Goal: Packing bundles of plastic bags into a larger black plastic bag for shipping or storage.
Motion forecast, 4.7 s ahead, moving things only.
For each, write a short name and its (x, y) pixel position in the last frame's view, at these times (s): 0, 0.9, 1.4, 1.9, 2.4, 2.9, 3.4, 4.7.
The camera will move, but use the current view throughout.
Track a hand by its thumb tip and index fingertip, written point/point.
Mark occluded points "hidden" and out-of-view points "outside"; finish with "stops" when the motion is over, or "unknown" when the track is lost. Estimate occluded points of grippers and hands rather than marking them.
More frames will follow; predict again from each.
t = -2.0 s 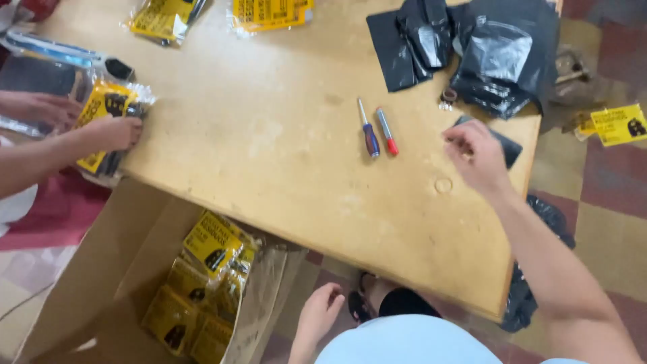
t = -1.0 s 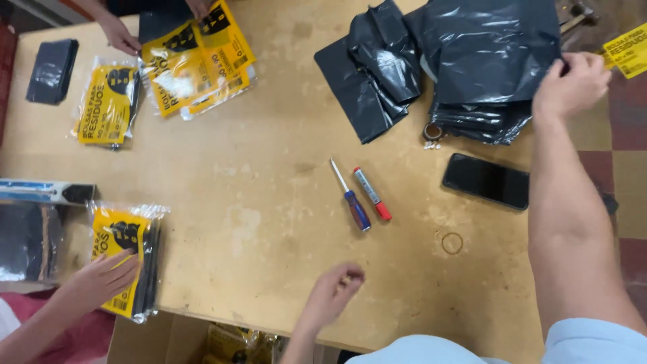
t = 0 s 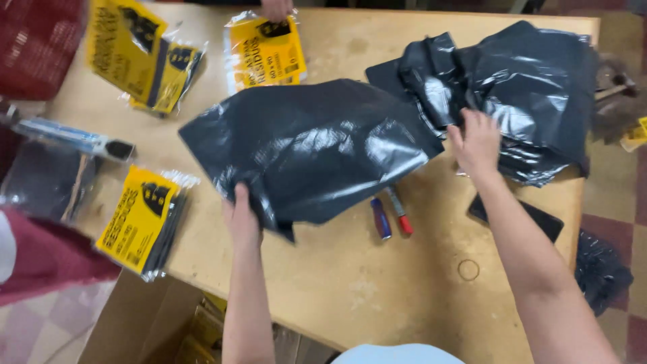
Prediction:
large black plastic bag: (313, 152) (276, 279) (251, 286) (233, 308) (213, 319) (217, 317) (221, 319) (259, 296)
left hand: (240, 180)/(235, 181) (197, 326)/(195, 318) (233, 308)/(229, 294) (224, 319)/(215, 293) (196, 322)/(192, 325) (210, 320)/(213, 321) (195, 317)/(195, 321) (119, 306)/(128, 303)
right hand: (450, 124)/(462, 109) (335, 240)/(346, 234) (275, 272)/(284, 259) (246, 310)/(244, 302) (229, 311)/(230, 302) (220, 327)/(230, 318) (229, 313)/(231, 309) (347, 248)/(346, 250)

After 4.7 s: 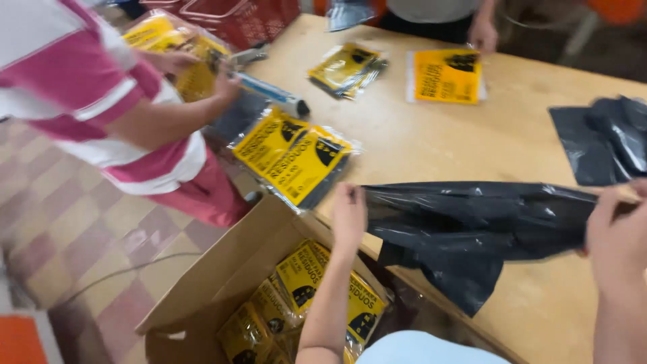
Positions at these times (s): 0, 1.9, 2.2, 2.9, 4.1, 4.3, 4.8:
large black plastic bag: (475, 227) (475, 215) (464, 208) (450, 233) (491, 257) (499, 254) (488, 264)
blue-handled screwdriver: (548, 214) (548, 214) (548, 214) (548, 214) (548, 214) (540, 213) (605, 198)
red-capped marker: (572, 221) (572, 221) (572, 221) (572, 221) (572, 221) (557, 210) (621, 198)
left hand: (359, 189)/(360, 192) (346, 183)/(352, 167) (344, 167)/(346, 155) (350, 163)/(388, 187) (474, 288)/(476, 276) (467, 275)/(464, 265) (448, 283)/(457, 252)

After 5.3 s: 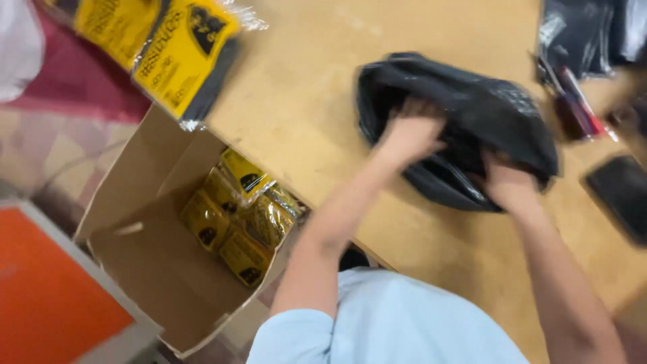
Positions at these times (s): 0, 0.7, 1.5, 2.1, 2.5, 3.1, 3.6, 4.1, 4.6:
large black plastic bag: (457, 129) (512, 67) stops
yellow pack of trash bags: hidden (204, 219) (204, 219) (204, 219) (204, 215) (205, 217) (231, 202) (238, 196) (232, 231)
stack of yellow trash bag packs: hidden hidden hidden hidden (218, 214) (219, 217) (243, 202) (248, 195) (248, 226)
left hand: (442, 149)/(443, 111) (300, 283)/(304, 275) (232, 279)/(234, 282) (225, 258)/(223, 264) (200, 232)/(197, 239) (190, 228)/(198, 228) (211, 218)/(218, 217) (215, 211)/(221, 215) (199, 244)/(213, 245)
right hand: (468, 177)/(482, 139) (338, 218)/(332, 206) (231, 277)/(242, 257) (231, 252)/(244, 235) (206, 218)/(210, 211) (201, 214)/(207, 212) (242, 213)/(248, 207) (250, 202)/(255, 200) (247, 240)/(252, 232)

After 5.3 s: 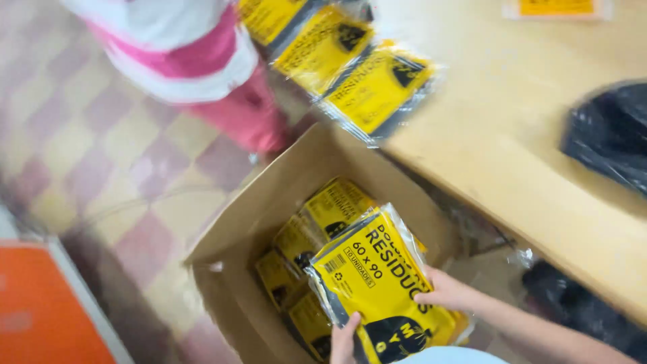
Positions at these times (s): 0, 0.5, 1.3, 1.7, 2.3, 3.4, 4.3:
large black plastic bag: (612, 133) (612, 133) (612, 133) outside outside stops
yellow pack of trash bags: (379, 288) outside outside outside outside outside outside
stack of yellow trash bag packs: (376, 288) outside outside outside stops
left hand: (358, 313)/(354, 304) outside/(631, 290) outside outside outside outside outside
right hand: (410, 300)/(401, 276) outside outside outside outside outside outside

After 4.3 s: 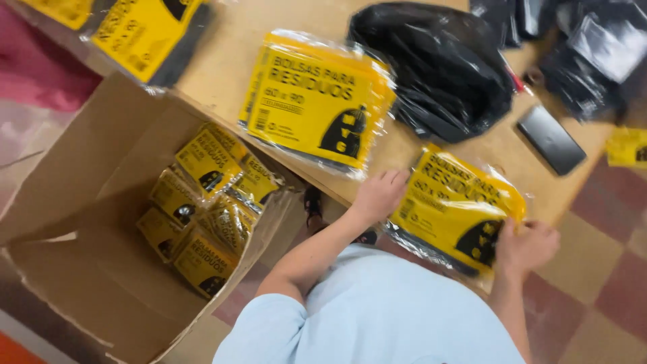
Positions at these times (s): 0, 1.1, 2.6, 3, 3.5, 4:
yellow pack of trash bags: (315, 103) (331, 120) (468, 159) (462, 208) (457, 197) (453, 197)
left hand: (406, 187)/(408, 172) (267, 86)/(250, 85) (405, 149)/(409, 133) (415, 186)/(408, 173) (281, 92)/(258, 84) (364, 156)/(361, 151)
right hand: (513, 220)/(529, 226) (332, 135)/(335, 113) (517, 177)/(512, 168) (518, 220)/(518, 227) (376, 154)/(390, 135) (459, 185)/(482, 175)

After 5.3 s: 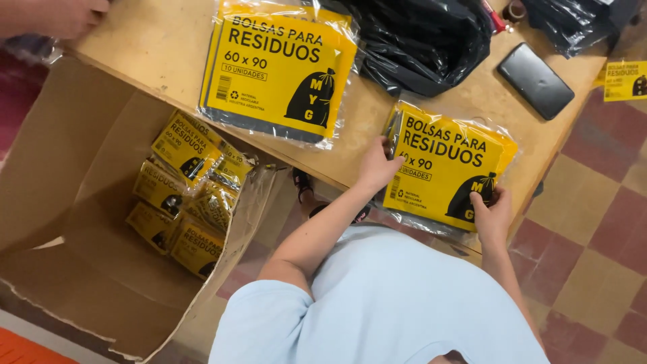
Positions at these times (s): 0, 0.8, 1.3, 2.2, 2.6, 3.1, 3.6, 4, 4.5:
yellow pack of trash bags: (278, 73) (278, 73) (283, 75) (347, 92) (466, 167) (449, 169) stops
yellow pack of trash bags: hidden hidden hidden (272, 59) (272, 59) (272, 59) (279, 63) (294, 59) (474, 151)
left hand: (409, 160)/(392, 142) (395, 155)/(384, 134) (241, 68)/(217, 54) (270, 95)/(274, 78) (402, 136)/(399, 129) (240, 69)/(208, 61) (232, 68)/(218, 59) (247, 63)/(240, 55) (408, 140)/(406, 126)
right hand: (472, 193)/(490, 189) (465, 193)/(484, 190) (374, 135)/(386, 116) (361, 117)/(390, 99) (505, 179)/(516, 170) (377, 121)/(398, 98) (306, 118)/(326, 91) (317, 121)/(336, 100) (511, 174)/(526, 171)

